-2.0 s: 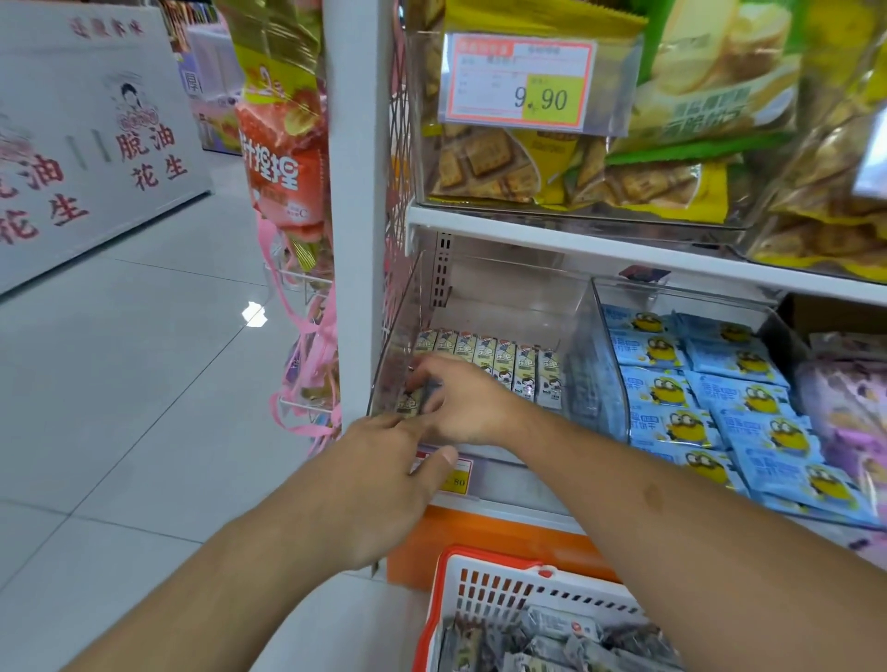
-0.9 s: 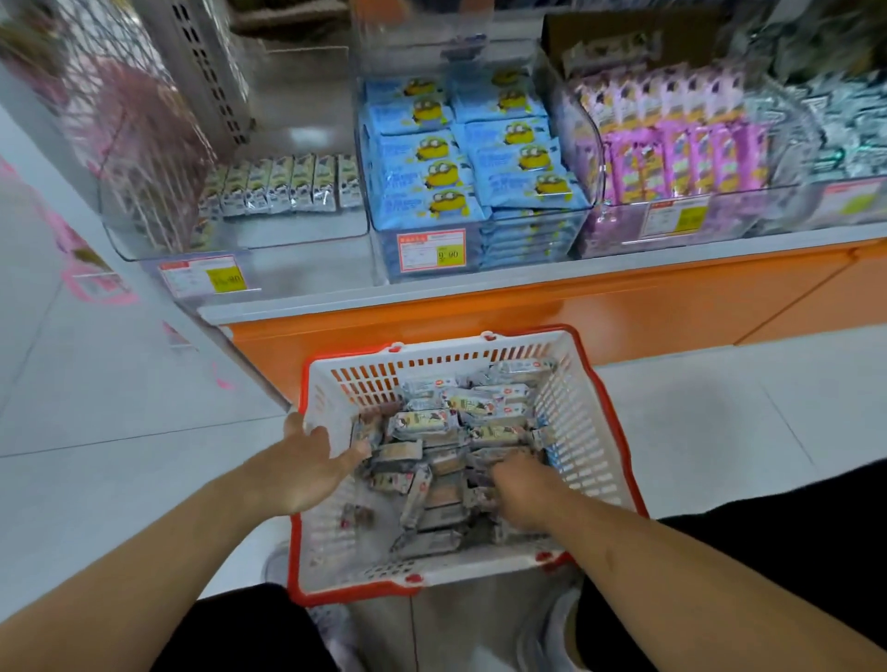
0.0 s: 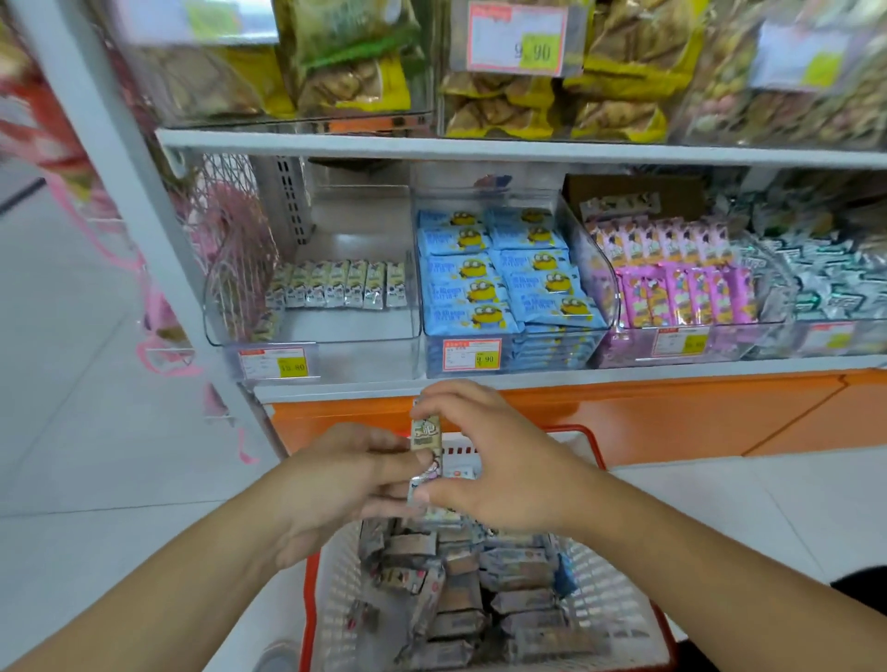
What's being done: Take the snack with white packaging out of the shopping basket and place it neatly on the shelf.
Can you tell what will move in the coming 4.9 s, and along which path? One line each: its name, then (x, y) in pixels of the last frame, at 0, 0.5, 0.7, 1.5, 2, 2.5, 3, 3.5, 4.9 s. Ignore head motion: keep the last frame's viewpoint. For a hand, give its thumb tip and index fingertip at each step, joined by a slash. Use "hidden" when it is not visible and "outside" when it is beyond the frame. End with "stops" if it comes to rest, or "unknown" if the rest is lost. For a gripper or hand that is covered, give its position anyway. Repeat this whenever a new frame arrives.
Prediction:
white wrapped snack bar: (425, 450) (380, 358) (313, 294) (286, 321) stops
white wrapped snack bar: (428, 599) (428, 599) (428, 599) (428, 599) (428, 599) (424, 618) (401, 534) (408, 438) (312, 324)
left hand: (433, 463)/(429, 460) (317, 326)/(327, 347) (265, 324)/(262, 330) (276, 326)/(282, 327) (331, 422)/(303, 447) (375, 533)/(331, 496) (383, 503)/(359, 517) (394, 454)/(414, 420) (253, 340)/(246, 340)
right hand: (419, 490)/(413, 417) (358, 395)/(365, 322) (282, 320)/(302, 268) (271, 348)/(276, 290) (379, 444)/(376, 441) (423, 630)/(416, 591) (399, 527)/(396, 511) (414, 400)/(398, 379) (312, 349)/(312, 313)

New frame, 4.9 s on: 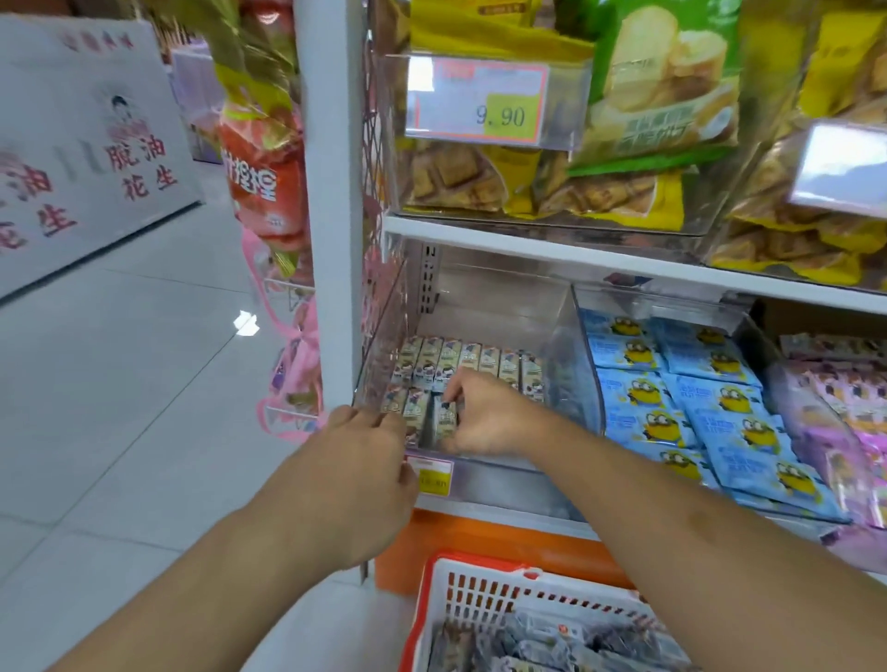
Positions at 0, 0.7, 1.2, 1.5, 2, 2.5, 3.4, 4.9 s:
white wrapped snack bar: hidden hidden hidden outside outside outside (481, 409) (464, 421)
left hand: (409, 451)/(399, 446) (459, 486)/(461, 477) outside/(390, 622) outside/(404, 641) (482, 651)/(465, 626) outside (445, 429)/(421, 447) outside/(433, 618)
right hand: (442, 450)/(446, 405) (505, 437)/(508, 431) outside outside outside (730, 635)/(697, 593) (461, 438)/(475, 368) outside/(538, 649)

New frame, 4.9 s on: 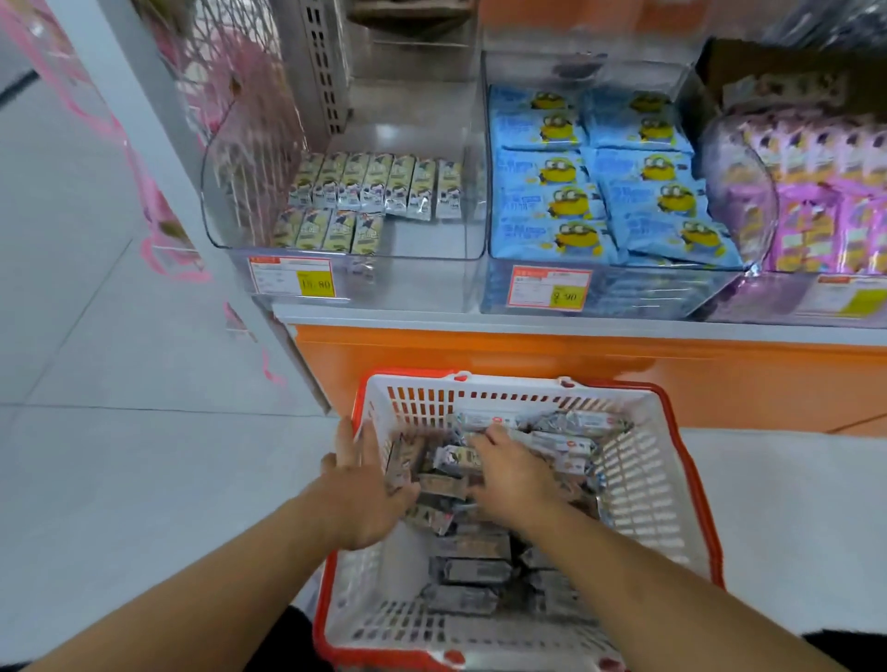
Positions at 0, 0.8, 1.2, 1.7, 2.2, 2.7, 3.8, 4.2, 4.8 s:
white wrapped snack bar: (459, 459) (475, 386) (434, 289) (387, 192) (389, 232) stops
white wrapped snack bar: hidden hidden hidden hidden hidden hidden (483, 426) (481, 365) (433, 271)
left hand: (419, 481)/(368, 419) (483, 431)/(470, 364) (457, 332)/(413, 232) (307, 198)/(296, 184) (315, 221)/(308, 212) (346, 226)/(354, 223) (411, 416)/(405, 410) (499, 406)/(486, 304) (443, 332)/(448, 175)
right hand: (476, 485)/(472, 435) (493, 390)/(451, 361) (418, 365)/(406, 244) (359, 227)/(380, 148) (386, 259)/(384, 215) (372, 202)/(376, 199) (505, 441)/(494, 412) (482, 349)/(500, 301) (486, 211)/(481, 189)

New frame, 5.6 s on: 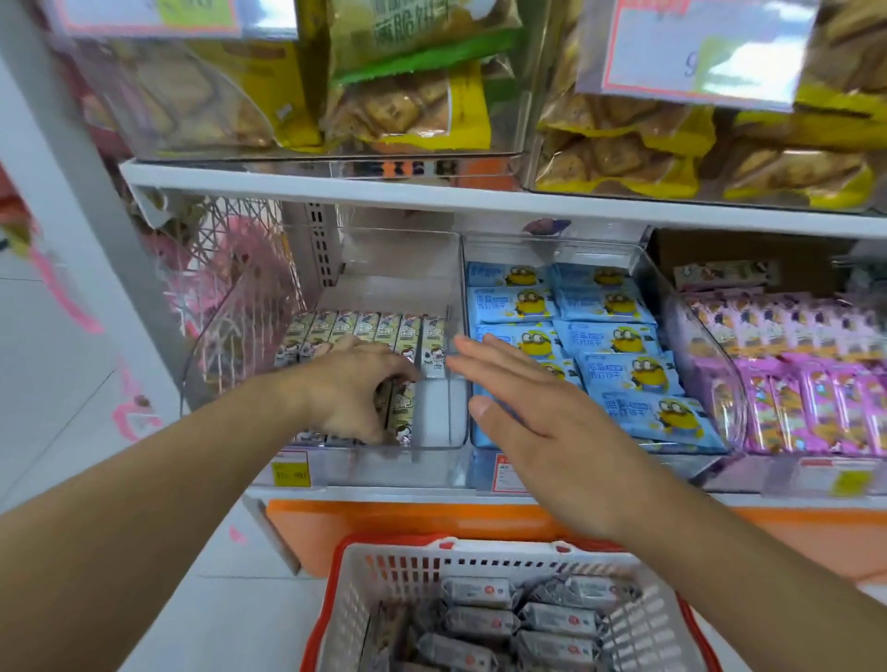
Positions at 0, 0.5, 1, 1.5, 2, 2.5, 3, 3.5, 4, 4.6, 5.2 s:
white wrapped snack bar: hidden hidden hidden hidden outside (445, 542) (422, 466) (428, 393) (431, 411) stops
white wrapped snack bar: hidden hidden (598, 597) (598, 597) (598, 597) (598, 597) (598, 597) (598, 597) (598, 597) (598, 597) (620, 598)
left hand: (383, 441)/(422, 372) (401, 445)/(397, 480) outside/(310, 594) outside/(311, 594) (366, 669)/(319, 584) (466, 545)/(450, 422) (456, 579)/(438, 383) (436, 446)/(421, 347) (437, 480)/(439, 373) (422, 463)/(437, 462) outside/(318, 595)
right hand: (475, 397)/(448, 354) (490, 481)/(479, 464) outside/(554, 655) outside outside/(507, 658) (460, 566)/(449, 446) (465, 484)/(451, 409) (474, 394)/(452, 338) (476, 408)/(452, 350) (530, 501)/(515, 473) (601, 660)/(589, 569)

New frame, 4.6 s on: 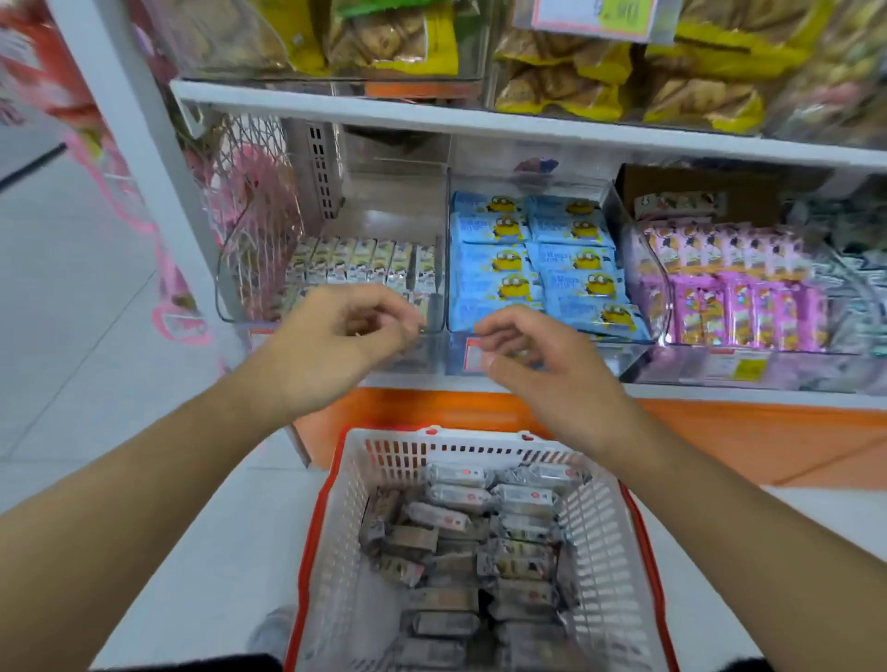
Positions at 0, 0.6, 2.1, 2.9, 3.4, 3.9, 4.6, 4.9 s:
white wrapped snack bar: (554, 474) (570, 474) (406, 383) (299, 241) (293, 249) stops
left hand: (405, 326)/(417, 326) (394, 528)/(326, 461) (431, 364)/(417, 363) (284, 275)/(283, 328) (301, 293)/(305, 312) (373, 490)/(323, 462) (393, 514)/(324, 458) (380, 474)/(349, 451)
right hand: (485, 358)/(475, 339) (550, 514)/(548, 454) (385, 421)/(393, 317) (286, 262)/(302, 234) (294, 240)/(308, 215) (429, 505)/(426, 498) (447, 524)/(436, 531) (458, 514)/(424, 495)

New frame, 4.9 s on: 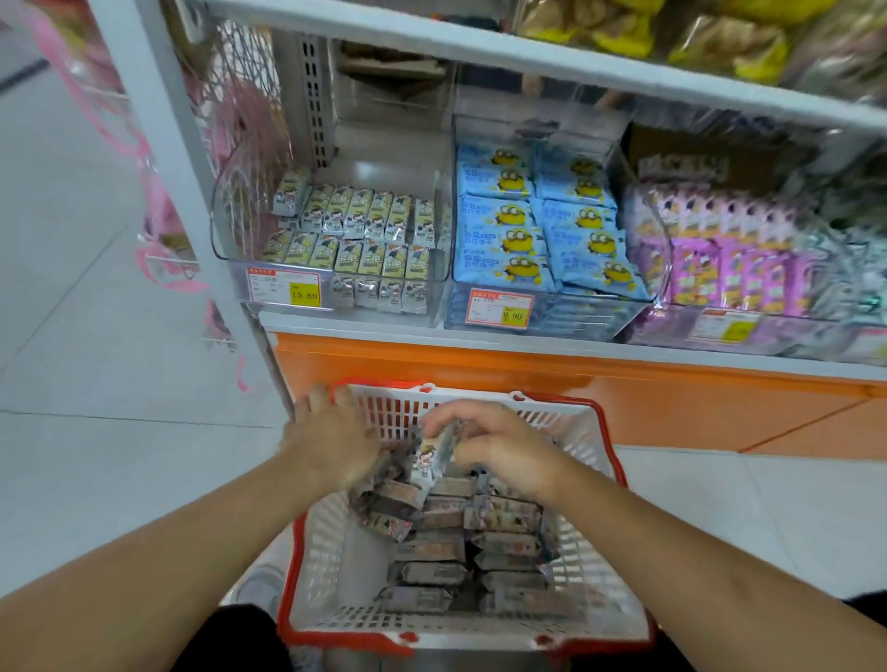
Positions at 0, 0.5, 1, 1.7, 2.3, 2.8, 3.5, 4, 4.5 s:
white wrapped snack bar: (432, 459) (424, 348) (370, 218) (311, 188) stops
white wrapped snack bar: hidden hidden hidden hidden hidden (398, 488) (427, 476) (425, 352) (412, 277)
left hand: (378, 422)/(345, 401) (428, 342)/(427, 346) (306, 226)/(312, 252) (305, 227)/(276, 269) (350, 305)/(339, 329) (369, 468)/(335, 407) (379, 456)/(368, 405) (440, 349)/(428, 341) (371, 224)/(382, 244)
right hand: (458, 457)/(425, 439) (423, 365)/(414, 271) (344, 253)/(363, 174) (288, 207)/(304, 162) (396, 379)/(390, 375) (401, 528)/(388, 492) (458, 483)/(431, 474) (460, 345)/(454, 271) (389, 315)/(412, 230)

